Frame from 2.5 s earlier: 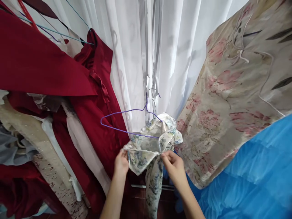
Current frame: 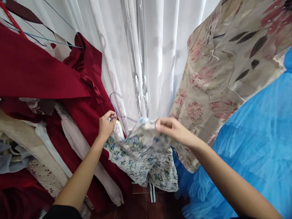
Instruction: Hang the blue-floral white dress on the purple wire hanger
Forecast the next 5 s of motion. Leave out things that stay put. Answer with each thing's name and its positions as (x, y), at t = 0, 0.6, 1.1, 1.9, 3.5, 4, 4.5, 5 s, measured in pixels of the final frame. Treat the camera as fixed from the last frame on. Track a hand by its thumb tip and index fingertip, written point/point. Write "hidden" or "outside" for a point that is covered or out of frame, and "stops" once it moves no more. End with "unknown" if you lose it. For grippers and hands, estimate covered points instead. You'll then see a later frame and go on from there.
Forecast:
blue-floral white dress: (146, 155) (131, 177) (142, 163) (145, 149) (147, 147) (163, 171) (178, 186) (175, 176)
purple wire hanger: (120, 117) (149, 126) (142, 118) stops
left hand: (117, 114)/(117, 117) (172, 130)/(170, 121) (109, 158)/(124, 153) (142, 167)/(138, 162) unknown
right hand: (157, 126)/(158, 131) (170, 148)/(170, 131) (168, 134)/(167, 118) (146, 161)/(147, 168) (147, 143)/(148, 149) (165, 171)/(167, 174) (180, 165)/(180, 163) (174, 164)/(177, 163)

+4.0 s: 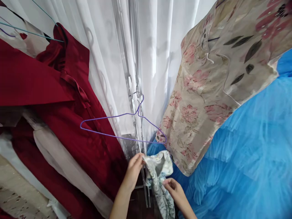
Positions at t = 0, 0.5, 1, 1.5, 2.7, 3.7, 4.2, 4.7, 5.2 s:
blue-floral white dress: (161, 182) (179, 201) (176, 192) (174, 177) (137, 164) hidden hidden (136, 172) (135, 169)
left hand: (142, 155)/(144, 157) (171, 211)/(169, 200) (168, 198)/(171, 192) unknown
right hand: (163, 181)/(164, 184) (180, 177)/(179, 173) (175, 180)/(178, 177) (185, 138)/(188, 140) (160, 127)/(156, 126) (177, 181)/(167, 178) unknown

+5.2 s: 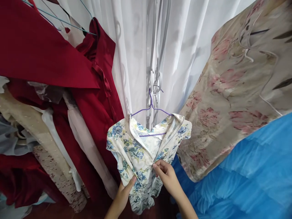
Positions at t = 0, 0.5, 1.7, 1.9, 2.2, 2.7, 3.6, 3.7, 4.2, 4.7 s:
blue-floral white dress: (144, 159) (144, 164) (151, 149) (150, 150) (149, 150) (150, 146) (152, 150) (152, 152) (157, 189) (169, 183)
left hand: (134, 176)/(134, 169) (135, 174)/(136, 168) (154, 169)/(153, 171) (153, 169)/(152, 174) (157, 174)/(156, 179) (153, 167)/(155, 169) (111, 130)/(112, 135) (113, 132)/(114, 137) (168, 154)/(170, 154) (154, 177)/(151, 180)
right hand: (154, 164)/(155, 171) (150, 164)/(152, 172) (154, 169)/(153, 177) (153, 165)/(153, 175) (157, 142)/(156, 149) (158, 124)/(154, 128) (153, 154)/(155, 159) (155, 156)/(156, 161) (159, 167)/(160, 170) (195, 160)/(199, 162)

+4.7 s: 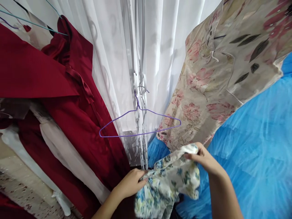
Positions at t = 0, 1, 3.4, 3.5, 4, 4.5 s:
blue-floral white dress: (164, 182) (139, 155) (145, 177) (145, 171) (139, 157) (142, 169)
left hand: (150, 180)/(148, 183) (94, 134)/(100, 131) (110, 160)/(121, 155) (118, 164)/(122, 159) (134, 176)/(132, 169) (124, 180)/(115, 177)
right hand: (184, 155)/(188, 155) (158, 118)/(152, 115) (181, 129)/(177, 133) (180, 131)/(176, 134) (143, 164)/(145, 172) (152, 168)/(154, 178)

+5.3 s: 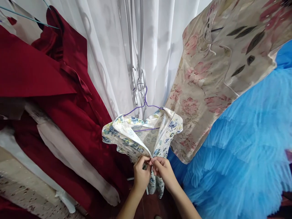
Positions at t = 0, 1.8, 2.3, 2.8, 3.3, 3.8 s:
blue-floral white dress: (147, 146) (154, 151) (158, 176) (165, 175) (155, 165) (144, 141)
left hand: (150, 161)/(151, 165) (112, 138)/(112, 140) (148, 145)/(150, 146) (155, 184)/(154, 183) (127, 158)/(129, 161) (98, 118)/(102, 117)
right hand: (151, 157)/(151, 166) (155, 146)/(155, 154) (161, 172)/(160, 162) (176, 152)/(178, 151) (165, 115)/(165, 116) (163, 114)/(159, 110)

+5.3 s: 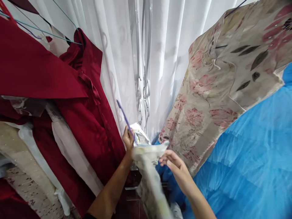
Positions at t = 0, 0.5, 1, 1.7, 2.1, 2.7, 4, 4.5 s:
blue-floral white dress: (150, 176) (147, 173) (145, 170) (139, 149) (144, 155) (150, 161) (159, 198) (160, 199)
purple wire hanger: (129, 127) (135, 123) (144, 119) stops

